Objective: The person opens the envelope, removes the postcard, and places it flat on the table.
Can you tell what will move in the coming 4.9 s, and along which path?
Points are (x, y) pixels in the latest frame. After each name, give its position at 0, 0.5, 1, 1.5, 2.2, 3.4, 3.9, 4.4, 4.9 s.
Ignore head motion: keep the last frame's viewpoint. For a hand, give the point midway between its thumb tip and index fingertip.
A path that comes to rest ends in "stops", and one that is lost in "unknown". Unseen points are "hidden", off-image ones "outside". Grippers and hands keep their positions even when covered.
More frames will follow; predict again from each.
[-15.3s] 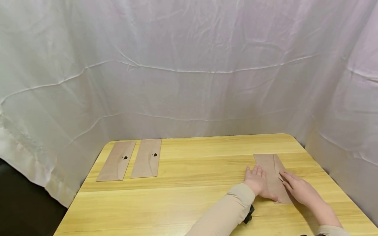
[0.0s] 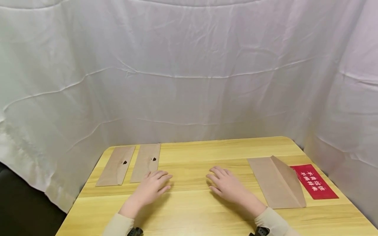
brown paper envelope: (146, 162) (146, 162) (146, 162) (146, 162) (147, 162) (154, 166) (162, 168) (171, 170) (179, 173)
left hand: (172, 181) (154, 181) (144, 180) (142, 181) (142, 183) (150, 185) (157, 183) (165, 184) (172, 185)
right hand: (209, 181) (190, 186) (176, 186) unknown

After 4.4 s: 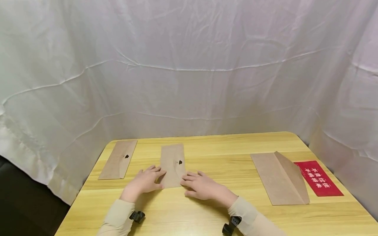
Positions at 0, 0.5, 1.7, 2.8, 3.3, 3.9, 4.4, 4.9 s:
brown paper envelope: (172, 166) (181, 169) (195, 179) (196, 179) stops
left hand: (167, 179) (174, 180) (188, 182) unknown
right hand: (183, 188) (193, 192) (210, 204) (201, 196) (204, 191) (215, 180) (218, 182) (215, 178)

